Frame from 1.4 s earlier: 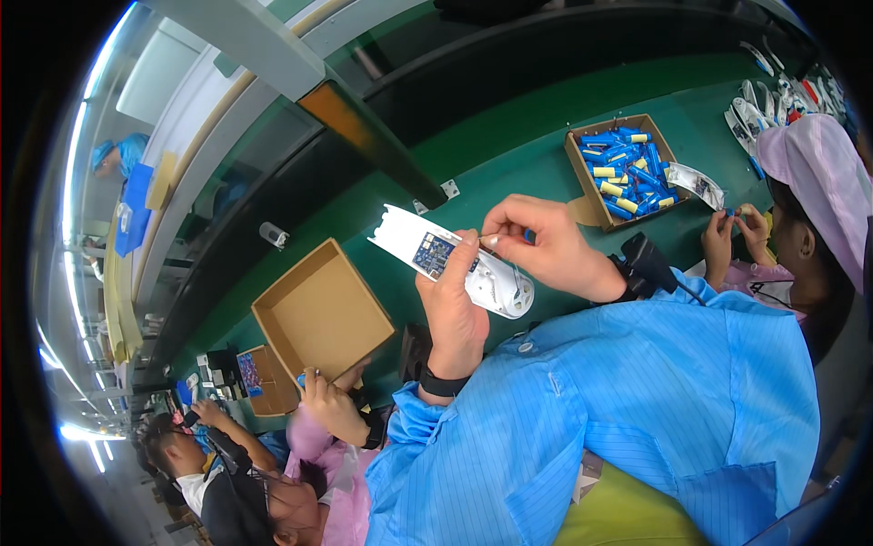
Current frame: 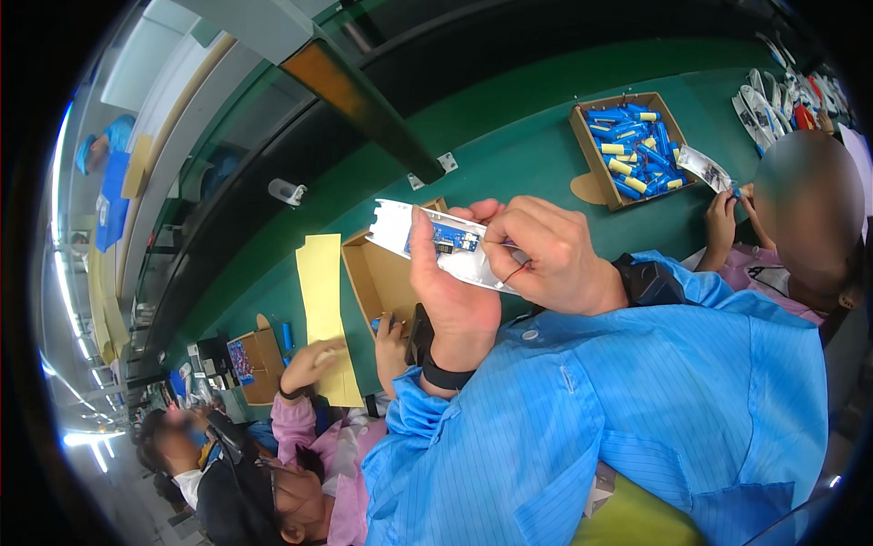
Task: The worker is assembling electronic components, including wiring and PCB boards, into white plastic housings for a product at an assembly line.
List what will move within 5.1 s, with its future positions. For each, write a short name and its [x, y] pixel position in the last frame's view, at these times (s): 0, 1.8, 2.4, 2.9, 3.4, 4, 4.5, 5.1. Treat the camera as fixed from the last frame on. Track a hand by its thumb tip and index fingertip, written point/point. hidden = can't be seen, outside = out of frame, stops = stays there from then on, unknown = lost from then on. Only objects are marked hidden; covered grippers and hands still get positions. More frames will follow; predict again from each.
white plastic housing with circuit board: [447, 247] [455, 251] [439, 236] [415, 238] [434, 243] stops
left hand: [411, 217]/[466, 215] [429, 217]/[474, 215] [515, 238]/[490, 216] [467, 220]/[463, 218] [417, 212]/[443, 209] [395, 215]/[436, 205] [396, 217]/[436, 207] [401, 224]/[442, 208]
right hand: [499, 237]/[510, 241] [497, 232]/[499, 227] [526, 186]/[535, 175] [500, 235]/[499, 217] [508, 221]/[515, 219] [486, 236]/[496, 231] [485, 239]/[493, 237] [485, 242]/[496, 239]

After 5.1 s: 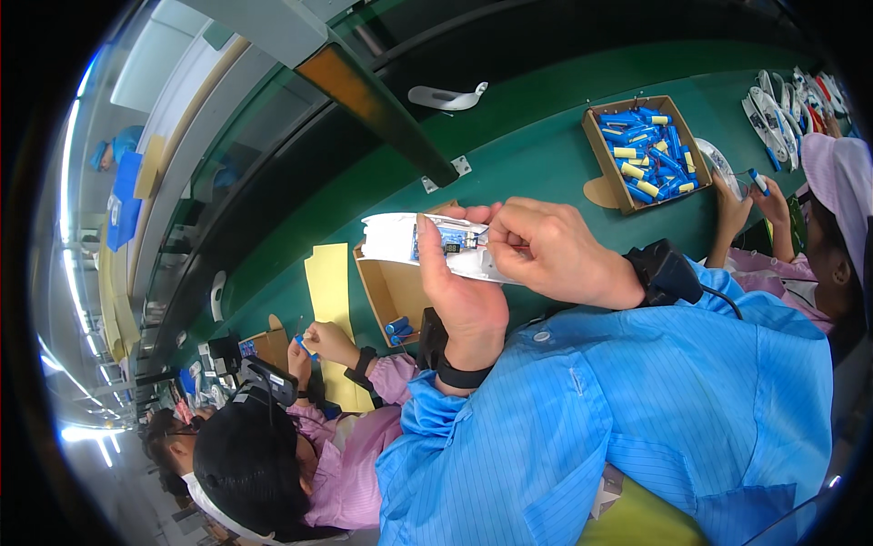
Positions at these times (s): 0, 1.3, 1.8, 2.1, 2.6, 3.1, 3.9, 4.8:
white plastic housing with circuit board: [450, 246] [466, 261] [457, 254] [462, 265] [473, 273] [458, 202] [581, 27] [581, 27]
white plastic housing with circuit board: [447, 98] [447, 98] [447, 98] [447, 98] [447, 98] [447, 98] [576, 59] [525, 225]
blue battery with wire lead: hidden hidden hidden hidden hidden [534, 216] [621, 45] [621, 45]
left hand: [416, 227]/[457, 212] [441, 227]/[483, 221] [430, 219]/[478, 212] [440, 217]/[486, 217] [448, 221]/[498, 233] [411, 206]/[464, 191] [475, 212]/[489, 206] [464, 190]/[557, 200]
right hand: [499, 245]/[511, 242] [497, 247]/[509, 243] [503, 259]/[510, 248] [508, 258]/[502, 240] [512, 259]/[510, 251] [499, 258]/[504, 177] [603, 56]/[603, 53] [515, 156]/[500, 168]

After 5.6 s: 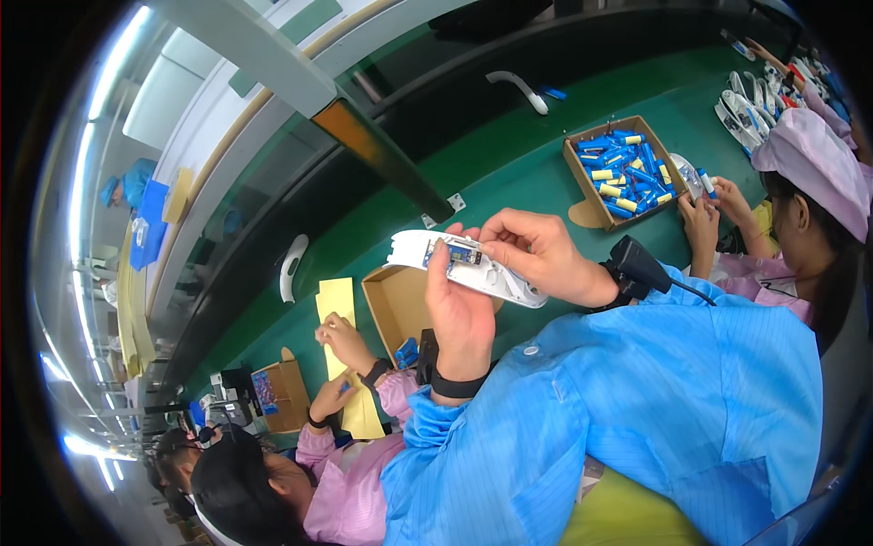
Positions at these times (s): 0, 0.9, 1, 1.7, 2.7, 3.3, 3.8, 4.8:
white plastic housing with circuit board: [468, 266] [460, 274] [460, 274] [455, 276] [466, 300] [478, 317] [469, 318] [464, 307]
left hand: [433, 242]/[457, 227] [422, 248]/[446, 237] [422, 249]/[446, 238] [420, 251]/[443, 241] [434, 259]/[458, 257] [444, 261]/[475, 262] [442, 270]/[472, 268] [456, 272]/[462, 275]
right hand: [491, 252]/[492, 248] [500, 273]/[508, 266] [500, 273]/[507, 266] [490, 273]/[494, 265] [483, 282]/[488, 275] [497, 297]/[487, 288] [500, 303]/[486, 297] [608, 139]/[608, 131]

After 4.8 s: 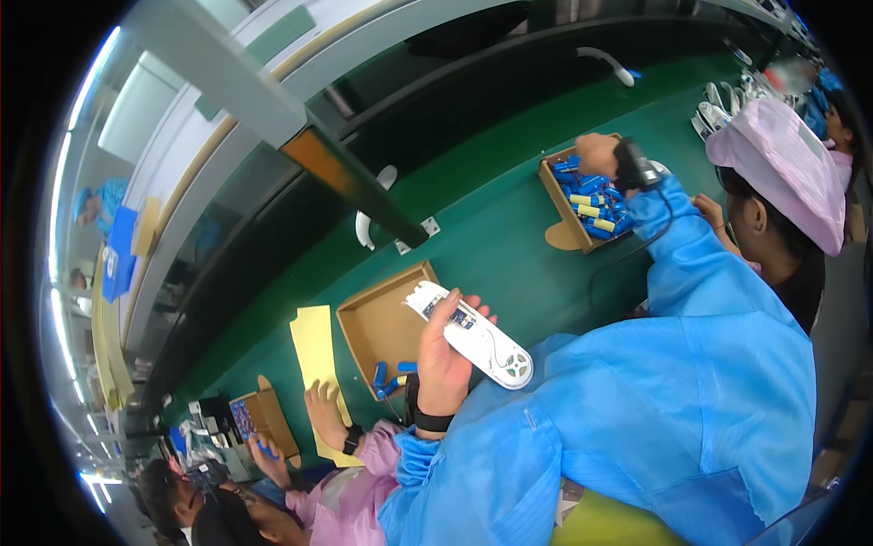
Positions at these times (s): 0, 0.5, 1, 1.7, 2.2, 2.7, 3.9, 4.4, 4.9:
white plastic housing with circuit board: [471, 333] [463, 314] [460, 313] [391, 317] [413, 309] [423, 306] [429, 311] [425, 305] [434, 312]
blue battery with wire lead: hidden [479, 270] [486, 261] [501, 300] hidden hidden hidden hidden hidden
left hand: [453, 295]/[459, 298] [459, 271]/[470, 269] [488, 291]/[476, 279] [434, 290]/[412, 282] [418, 277]/[422, 274] [381, 270]/[406, 268] [392, 273]/[415, 273] [396, 272]/[419, 271] [400, 273]/[424, 272]
right hand: [591, 154]/[590, 147] [502, 251]/[481, 250] [480, 214]/[463, 210] [467, 301]/[464, 294] [481, 308]/[485, 303] [469, 320]/[471, 309] [472, 330]/[475, 315] [471, 329]/[473, 317] [468, 314]/[469, 306]

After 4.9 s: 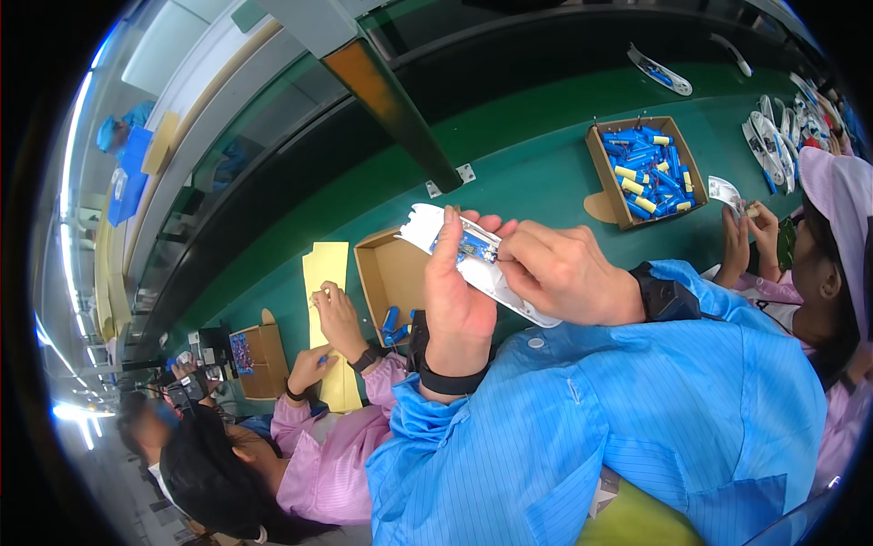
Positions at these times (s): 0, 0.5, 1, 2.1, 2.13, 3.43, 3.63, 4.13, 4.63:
white plastic housing with circuit board: [473, 259] [469, 259] [484, 277] [488, 284] [486, 284] [555, 154] [516, 128] [508, 82] [508, 82]
blue battery with wire lead: hidden hidden hidden hidden hidden [568, 156] [532, 123] [607, 71] [607, 71]
left hand: [442, 211]/[467, 214] [445, 217]/[474, 221] [451, 225]/[483, 232] [460, 228]/[498, 237] [458, 229]/[496, 237] [496, 225]/[515, 220] [480, 233]/[496, 230] [485, 228]/[497, 226] [509, 241]/[522, 239]
right hand: [509, 267]/[513, 257] [509, 266]/[511, 258] [510, 272]/[515, 263] [518, 276]/[519, 267] [517, 277]/[517, 268] [545, 169]/[547, 160] [520, 138]/[523, 125] [513, 147]/[511, 151] [608, 151]/[608, 141]

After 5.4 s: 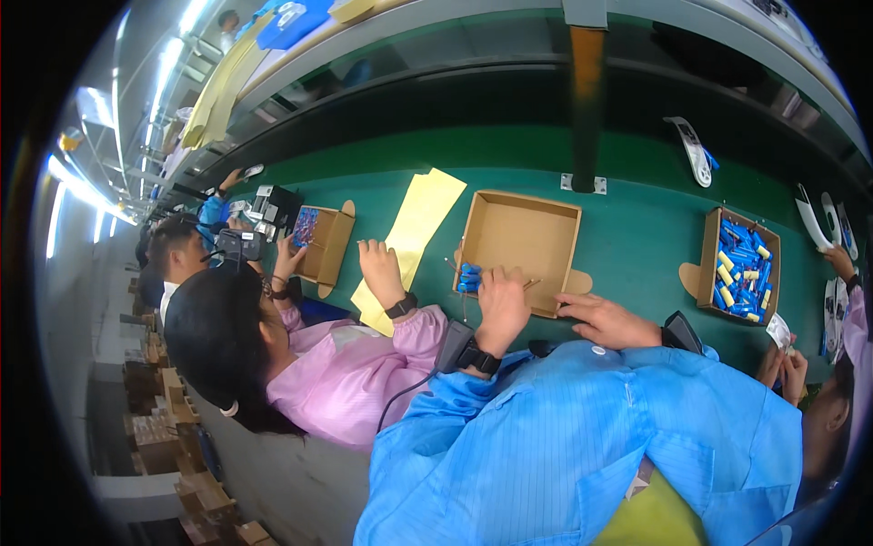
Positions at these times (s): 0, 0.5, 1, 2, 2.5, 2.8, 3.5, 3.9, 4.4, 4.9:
blue battery with wire lead: hidden hidden [545, 240] [598, 243] [581, 259] [580, 260] [568, 261] [524, 246] [507, 269] [510, 267]
left hand: [517, 294]/[516, 276] [510, 279]/[507, 276] [552, 247]/[548, 227] [574, 253]/[571, 237] [580, 255]/[582, 257] [575, 254]/[577, 256] [579, 262]/[576, 257] [533, 251]/[527, 253] [499, 259]/[487, 253] [516, 280]/[500, 268]
right hand: [579, 332]/[562, 315] [576, 331]/[558, 315] [604, 251]/[596, 239] [616, 249]/[609, 233] [608, 262]/[594, 270] [604, 265]/[588, 262] [594, 265]/[583, 265] [707, 150]/[712, 132] unknown

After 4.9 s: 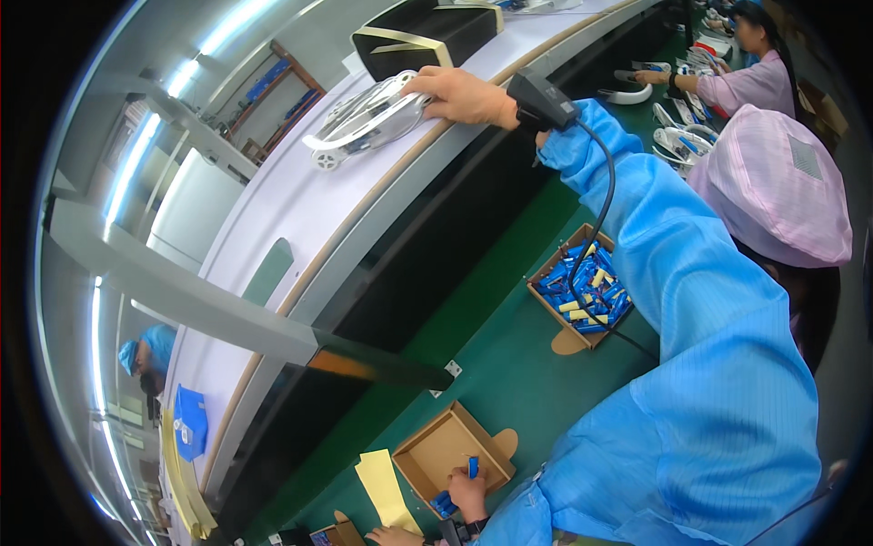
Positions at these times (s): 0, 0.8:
white plastic housing with circuit board: [368, 120] [461, 278]
left hand: [484, 471]/[467, 474] [499, 432]/[491, 426]
right hand: [428, 110]/[406, 95] [516, 322]/[498, 301]

